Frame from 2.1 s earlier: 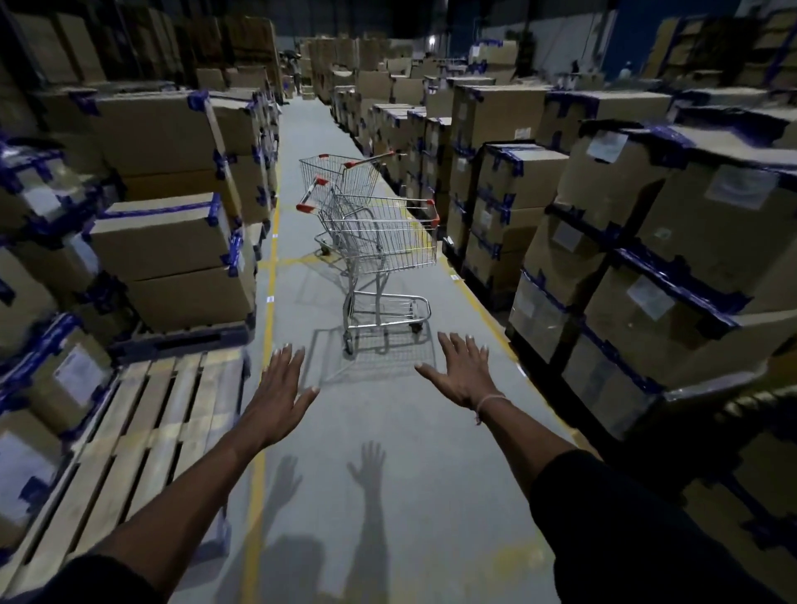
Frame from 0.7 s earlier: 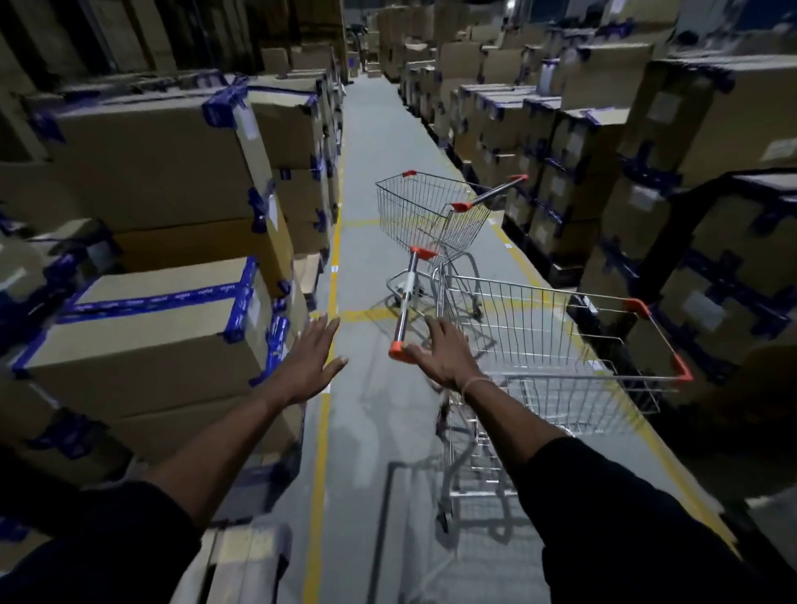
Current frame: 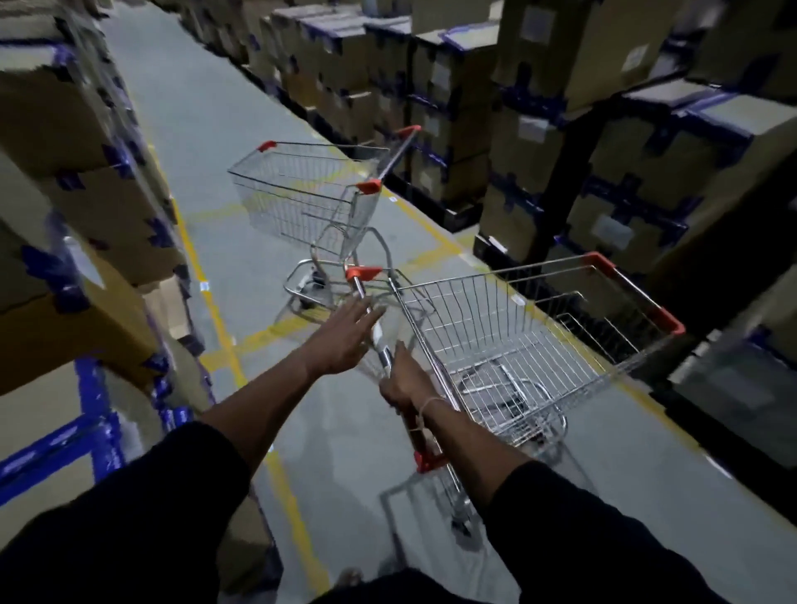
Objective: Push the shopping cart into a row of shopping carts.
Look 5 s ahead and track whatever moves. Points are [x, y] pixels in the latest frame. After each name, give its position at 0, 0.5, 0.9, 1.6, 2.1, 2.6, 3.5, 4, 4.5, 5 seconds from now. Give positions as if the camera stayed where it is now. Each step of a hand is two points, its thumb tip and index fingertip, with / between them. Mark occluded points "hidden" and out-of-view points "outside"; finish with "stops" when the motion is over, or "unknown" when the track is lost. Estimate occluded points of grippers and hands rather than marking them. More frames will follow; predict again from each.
wire shopping cart with white handle label and two red front corners: [504, 355] [504, 364] [544, 376] [661, 479] outside outside outside hidden hidden hidden
left hand: [362, 351]/[377, 313] [382, 359]/[376, 348] [444, 420]/[442, 406] [565, 522]/[565, 504] outside outside unknown
right hand: [385, 382]/[395, 346] [401, 403]/[413, 420] [505, 488]/[523, 488] outside outside outside unknown

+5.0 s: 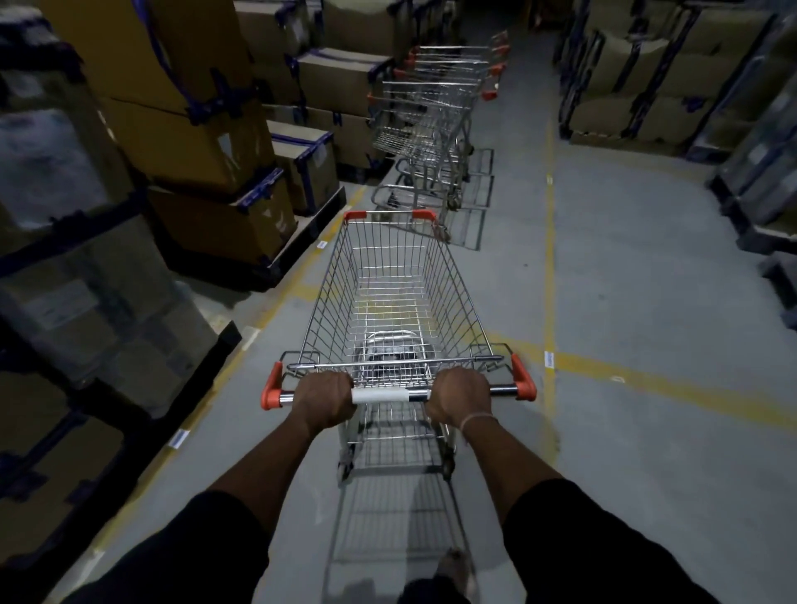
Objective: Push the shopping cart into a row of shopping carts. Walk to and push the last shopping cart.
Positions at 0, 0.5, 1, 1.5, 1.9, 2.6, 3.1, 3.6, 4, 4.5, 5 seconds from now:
wire shopping cart with white handle label and two red front corners: [392, 321] [424, 223] [424, 159] [424, 129] [436, 114] [436, 99] [443, 91] [465, 92] [469, 94] [476, 93] hidden
left hand: [345, 410]/[336, 398] [385, 309]/[380, 296] [409, 235]/[402, 222] [428, 180]/[420, 177] [437, 159]/[429, 160] [447, 137]/[439, 138] [455, 127]/[447, 129] [476, 129]/[469, 131] [487, 125]/[477, 127] [474, 142]/[460, 147] [533, 240]/[524, 267]
right hand: [433, 404]/[444, 402] [453, 286]/[463, 280] [459, 208]/[466, 206] [464, 167]/[468, 166] [468, 145]/[470, 145] [466, 120]/[465, 118] [471, 113]/[472, 111] [487, 111]/[487, 110] [489, 116]/[484, 111] [478, 122]/[457, 123] [492, 191]/[441, 213]

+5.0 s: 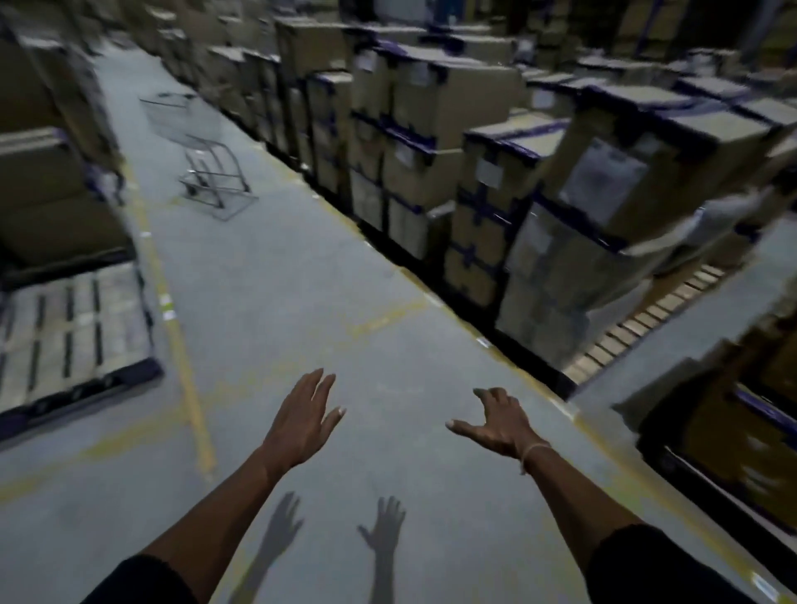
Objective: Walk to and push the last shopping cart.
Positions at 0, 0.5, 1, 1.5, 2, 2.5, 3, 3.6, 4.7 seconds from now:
left hand: [343, 408]/[330, 383] [238, 313]/[226, 297] [207, 216]/[196, 213] [180, 166]/[174, 167] [197, 138]/[191, 141] [208, 120]/[203, 124] [201, 102]/[197, 104] [211, 89]/[205, 91] [205, 89]/[200, 93]
right hand: [448, 421]/[476, 392] [331, 301]/[357, 290] [270, 207]/[286, 198] [233, 160]/[251, 161] [237, 140]/[251, 140] [236, 116]/[246, 118] [225, 101]/[236, 103] [223, 90]/[230, 92] [203, 84]/[216, 95]

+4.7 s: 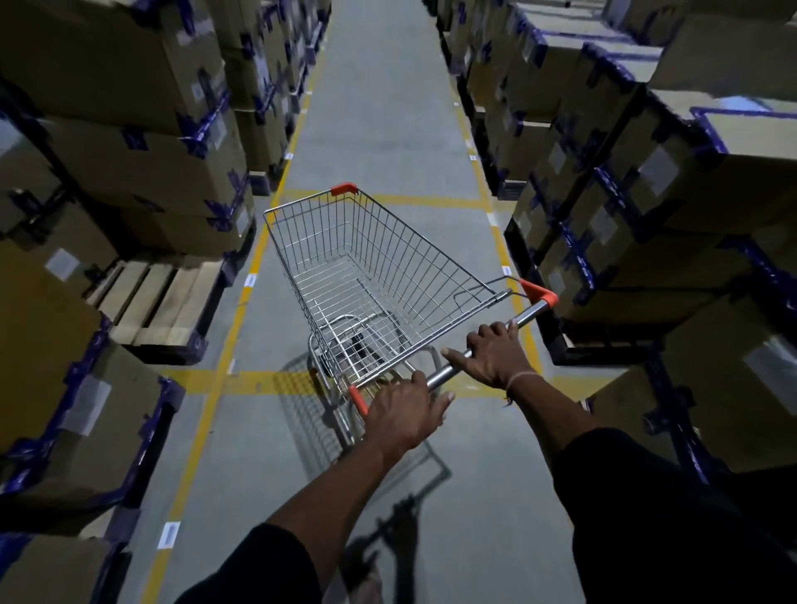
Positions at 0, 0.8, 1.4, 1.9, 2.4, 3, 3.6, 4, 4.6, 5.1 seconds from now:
wire shopping cart with plain handle and one red front corner: [374, 305] [400, 357] [480, 420] [565, 572] outside outside hidden hidden hidden hidden
left hand: [449, 393]/[417, 381] [359, 550]/[301, 544] outside outside outside unknown
right hand: [447, 348]/[476, 359] [428, 554]/[479, 539] outside outside outside unknown

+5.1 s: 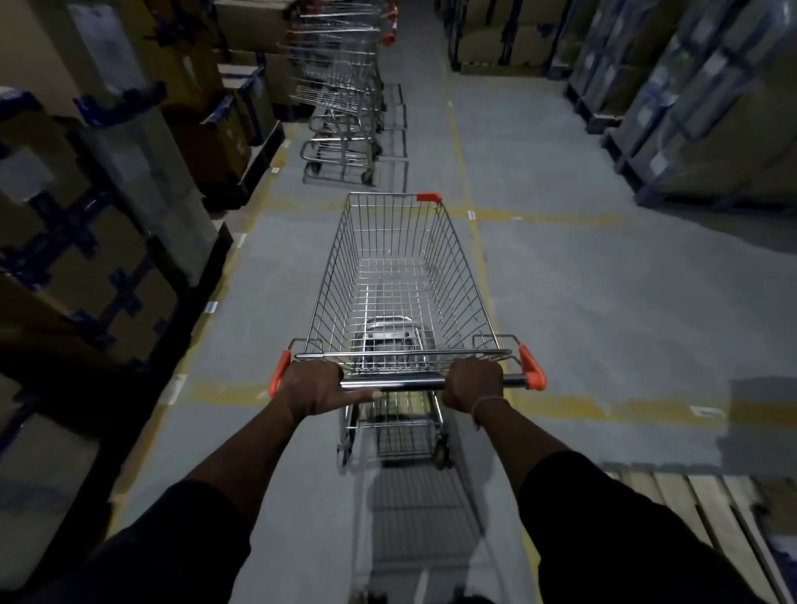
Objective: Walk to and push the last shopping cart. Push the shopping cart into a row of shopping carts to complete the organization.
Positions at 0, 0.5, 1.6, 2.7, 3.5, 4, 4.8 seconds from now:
wire shopping cart with plain handle and one red front corner: [394, 305] [413, 216] [404, 119] [380, 85] [343, 73] [335, 74] [335, 75]
left hand: [380, 394]/[326, 400] [414, 256]/[370, 271] [428, 118]/[404, 141] [429, 64]/[417, 86] [395, 42]/[389, 63] [388, 42]/[383, 60] [389, 46]/[383, 59]
right hand: [451, 391]/[459, 380] [461, 264]/[465, 262] [453, 134]/[454, 133] [431, 75]/[429, 78] [390, 54]/[389, 57] [384, 51]/[381, 52] [386, 53]/[382, 51]

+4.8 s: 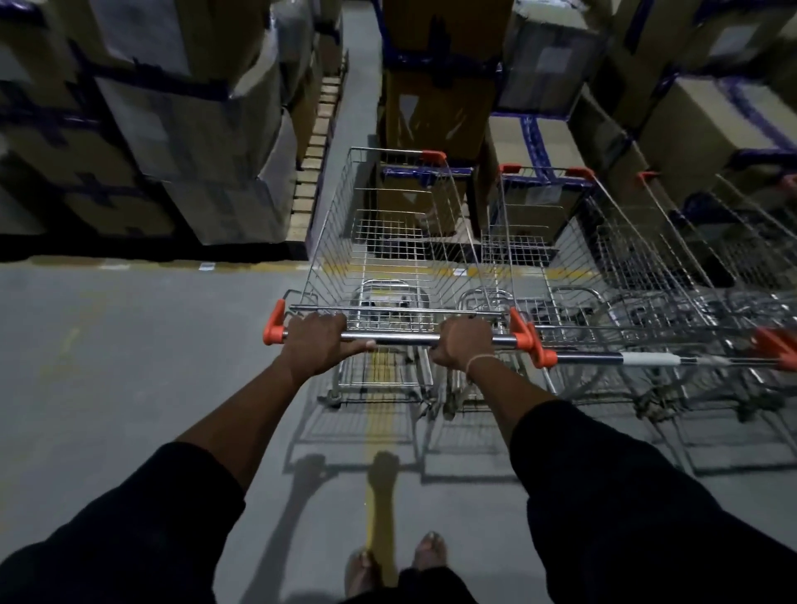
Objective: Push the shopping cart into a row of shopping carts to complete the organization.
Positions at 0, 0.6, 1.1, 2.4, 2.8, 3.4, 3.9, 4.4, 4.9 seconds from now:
wire shopping cart with white handle label and two red front corners: [567, 280] [567, 280] [575, 280] [582, 282] [586, 280] [593, 286] [593, 286] [613, 283] [605, 280]
wire shopping cart with white handle label and one red front corner: [729, 280] [729, 280] [729, 280] [729, 280] [729, 280] [729, 280] [729, 280] [688, 278] [686, 271]
left hand: [373, 343]/[336, 337] [378, 352]/[337, 347] [497, 361]/[462, 349] [553, 360]/[533, 331] [557, 360]/[532, 332] [601, 369]/[576, 330] [775, 381]/[730, 349] outside outside/[793, 314]
right hand: [426, 348]/[449, 338] [417, 362]/[451, 334] [505, 342]/[516, 326] [566, 355]/[552, 342] [563, 355]/[553, 345] [613, 357]/[604, 331] [792, 355]/outside outside outside/[778, 331]

